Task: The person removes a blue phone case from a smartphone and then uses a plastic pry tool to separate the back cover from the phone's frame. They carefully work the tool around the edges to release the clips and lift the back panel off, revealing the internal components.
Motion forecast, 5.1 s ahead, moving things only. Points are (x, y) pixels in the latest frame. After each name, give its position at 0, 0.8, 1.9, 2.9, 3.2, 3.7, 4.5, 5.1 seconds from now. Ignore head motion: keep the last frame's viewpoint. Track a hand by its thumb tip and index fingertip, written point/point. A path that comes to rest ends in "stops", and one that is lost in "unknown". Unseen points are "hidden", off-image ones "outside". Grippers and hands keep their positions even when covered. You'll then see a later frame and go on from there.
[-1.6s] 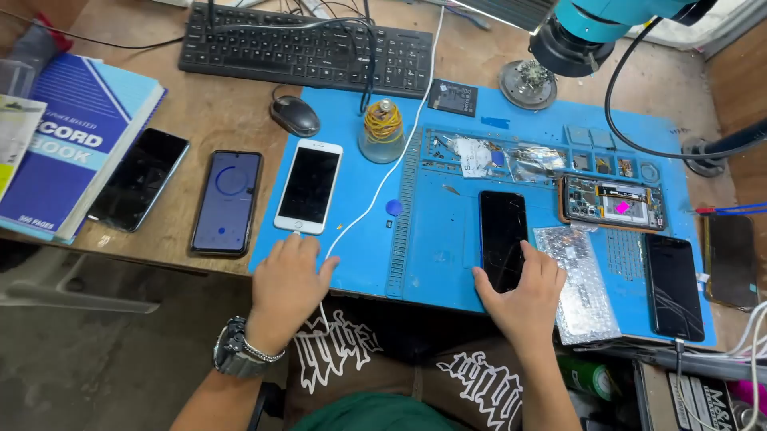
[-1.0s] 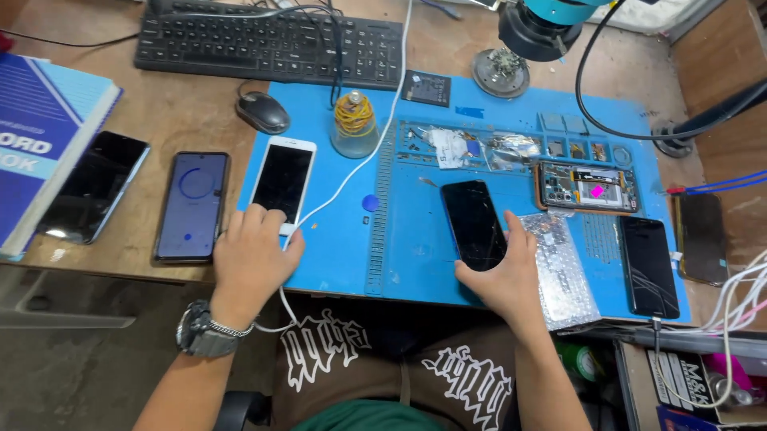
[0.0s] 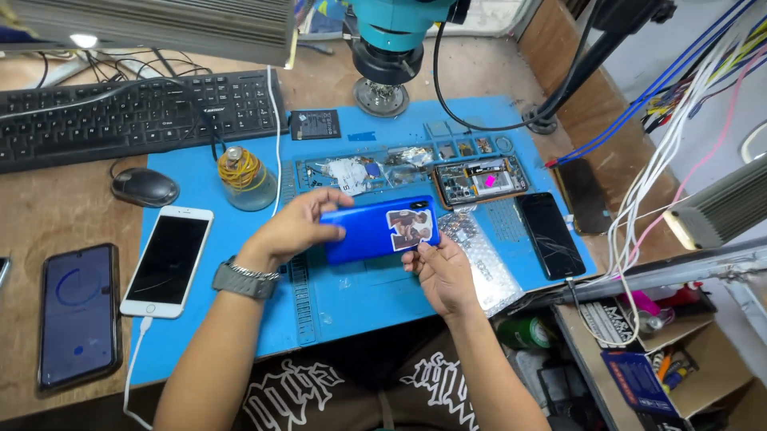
blue smartphone with sticker and cracked screen: (380, 230) (347, 248) (344, 275) (344, 275) (359, 266) (360, 267) (367, 259) (373, 248)
bubble-wrapped flat package: (482, 261) (464, 255) (399, 246) (437, 216) (510, 158) (480, 163) (478, 170) (478, 170)
left hand: (348, 239)/(355, 205) (348, 238)/(350, 227) (341, 231)/(350, 214) (340, 229)/(338, 223) (360, 252)/(341, 229) (362, 249)/(342, 228) (383, 284)/(344, 236) (378, 247)/(379, 226)
right hand: (421, 244)/(418, 231) (461, 274)/(494, 239) (425, 212)/(360, 240) (465, 235)/(464, 224) (536, 188)/(532, 173) (503, 183)/(487, 170) (429, 255)/(438, 219) (378, 269)/(386, 220)

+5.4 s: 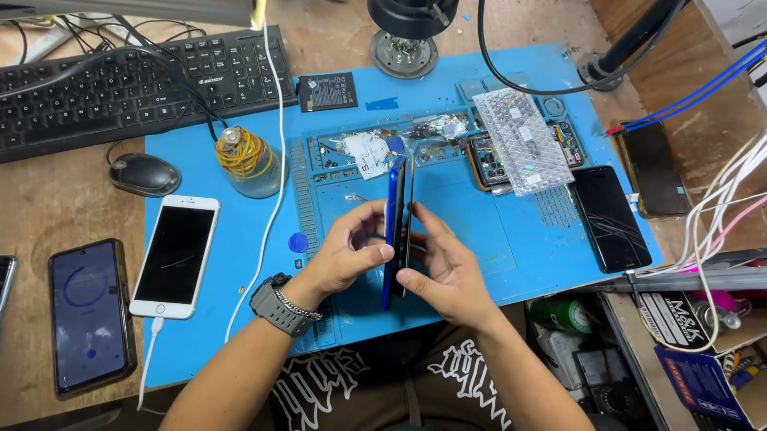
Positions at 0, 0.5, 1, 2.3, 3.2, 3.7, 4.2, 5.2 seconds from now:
blue smartphone with sticker and cracked screen: (397, 233) (359, 233) (354, 237) (397, 240) (405, 241) (398, 253) (423, 273) (628, 348)
left hand: (399, 251)/(405, 205) (359, 277)/(373, 197) (361, 278)/(374, 206) (381, 233)/(373, 204) (390, 251)/(371, 197) (379, 219)/(383, 204) (406, 244)/(412, 202) (674, 254)/(651, 267)
right hand: (395, 276)/(417, 206) (452, 312)/(534, 237) (458, 323)/(513, 246) (409, 283)/(404, 255) (400, 316)/(400, 218) (440, 260)/(417, 256) (419, 300)/(425, 229) (671, 370)/(681, 321)

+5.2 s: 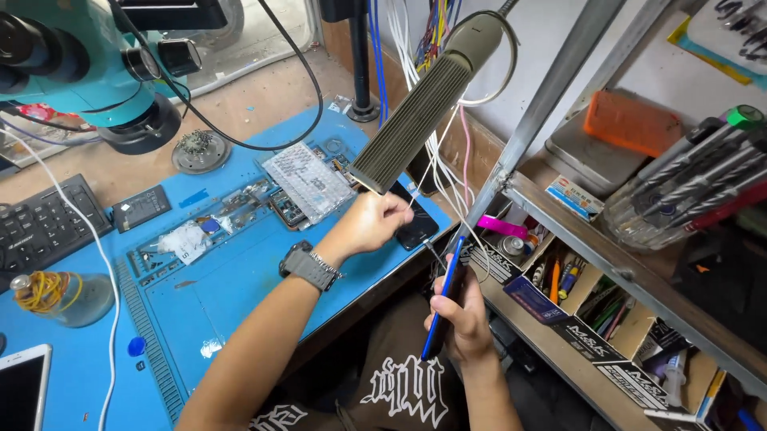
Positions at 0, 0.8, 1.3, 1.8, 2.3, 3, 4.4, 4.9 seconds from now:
blue smartphone with sticker and cracked screen: (445, 297) (428, 287) (431, 283) (443, 260) (311, 295) (249, 310) (253, 307) (229, 322)
SIM ejector pin on a white cord: (407, 210) (420, 246) (417, 244) (385, 200) hidden hidden hidden hidden
left hand: (410, 215)/(398, 230) (423, 244)/(422, 238) (415, 243)/(414, 245) (392, 201)/(385, 208) (267, 273)/(272, 268) (191, 291)/(196, 295) (141, 287)/(152, 283) (191, 306)/(193, 274)
right hand: (436, 297)/(448, 258) (401, 294)/(434, 234) (401, 289)/(436, 268) (401, 263)/(483, 236) (282, 312)/(315, 252) (237, 307)/(237, 270) (247, 302)/(246, 266) (217, 320)/(211, 291)

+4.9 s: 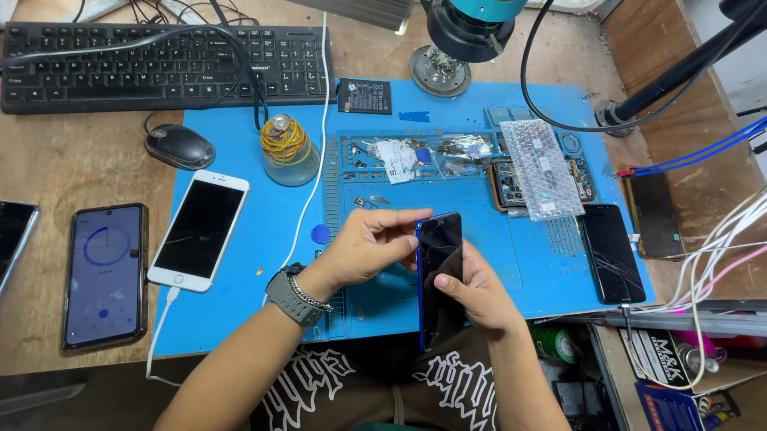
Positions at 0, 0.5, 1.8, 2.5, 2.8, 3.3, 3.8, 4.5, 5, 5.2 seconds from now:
blue smartphone with sticker and cracked screen: (440, 280) (439, 278) (453, 266) (450, 261) (433, 243) (426, 245) (371, 203) (320, 197) (404, 230) (395, 236)
round blue plastic pry tool: (320, 233) (320, 233) (320, 233) (320, 233) (320, 233) (320, 233) hidden hidden (449, 237) (440, 246)
left hand: (413, 243)/(428, 212) (412, 241)/(425, 210) (424, 271)/(441, 200) (413, 238)/(426, 192) (400, 216)/(400, 200) (431, 258)/(427, 242) (385, 199)/(376, 192) (324, 179)/(323, 158) (409, 225)/(405, 215) (395, 226)/(395, 210)
right hand: (432, 272)/(428, 236) (433, 271)/(432, 233) (443, 261)/(452, 232) (445, 254)/(455, 227) (464, 277)/(463, 243) (428, 221)/(440, 200) (419, 254)/(420, 253) (349, 237)/(345, 227) (452, 241)/(458, 235) (445, 248)/(441, 244)

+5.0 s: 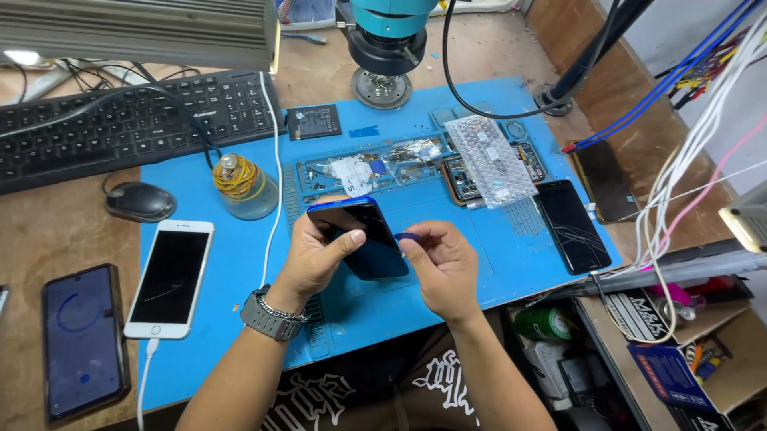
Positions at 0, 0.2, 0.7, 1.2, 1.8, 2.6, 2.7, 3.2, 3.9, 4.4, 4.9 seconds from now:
blue smartphone with sticker and cracked screen: (358, 238) (346, 246) (346, 243) (346, 242) (346, 249) (386, 253) (409, 252) (457, 251) (466, 257) (472, 260) (413, 257)
round blue plastic pry tool: (406, 237) (400, 247) (399, 256) (392, 245) (390, 242) (419, 253) (438, 255) (468, 262) (480, 277) (513, 251) (472, 257)
left hand: (362, 233)/(356, 224) (343, 236)/(342, 221) (343, 235)/(341, 217) (347, 231)/(345, 222) (374, 246)/(367, 237) (419, 256)/(410, 251) (436, 256)/(419, 257) (459, 262)/(463, 256) (476, 272)/(477, 275) (437, 268)/(438, 265) (399, 262)/(383, 243)
right hand: (406, 240)/(410, 233) (400, 248)/(397, 245) (400, 254)/(394, 250) (387, 239)/(383, 235) (390, 235)/(383, 233) (418, 252)/(413, 245) (436, 252)/(432, 246) (472, 257)/(466, 250) (507, 289)/(483, 264) (522, 248)/(516, 247) (471, 255)/(469, 250)

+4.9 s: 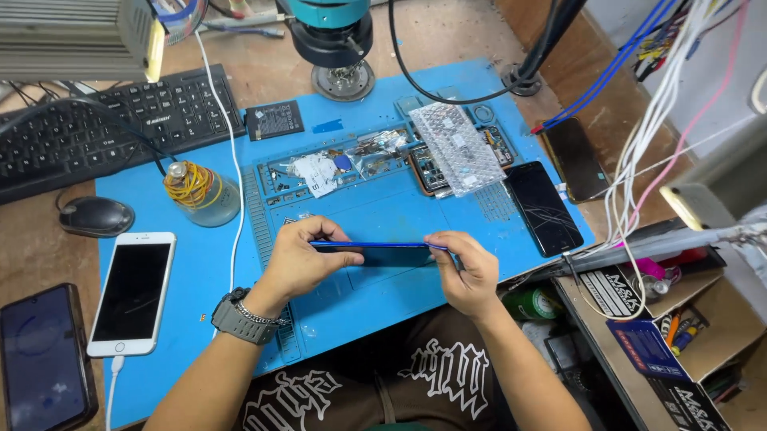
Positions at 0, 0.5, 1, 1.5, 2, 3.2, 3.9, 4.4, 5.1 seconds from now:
blue smartphone with sticker and cracked screen: (376, 253) (372, 252) (369, 254) (343, 259) (341, 258) (340, 262) (347, 239) (342, 238) (370, 259)
round blue plastic pry tool: (437, 248) (438, 254) (423, 249) (369, 252) (381, 259) (373, 260) hidden hidden (428, 257)
left hand: (363, 258)/(345, 240) (361, 249)/(360, 234) (363, 262)/(363, 251) (356, 263)/(356, 255) (357, 265)/(359, 255) (356, 266)/(357, 259) (355, 256)/(363, 238) (350, 256)/(360, 236) (362, 265)/(359, 259)
right hand: (434, 246)/(431, 241) (436, 252)/(432, 244) (419, 244)/(416, 241) (365, 247)/(363, 247) (376, 257)/(377, 252) (373, 254)/(368, 253) unknown

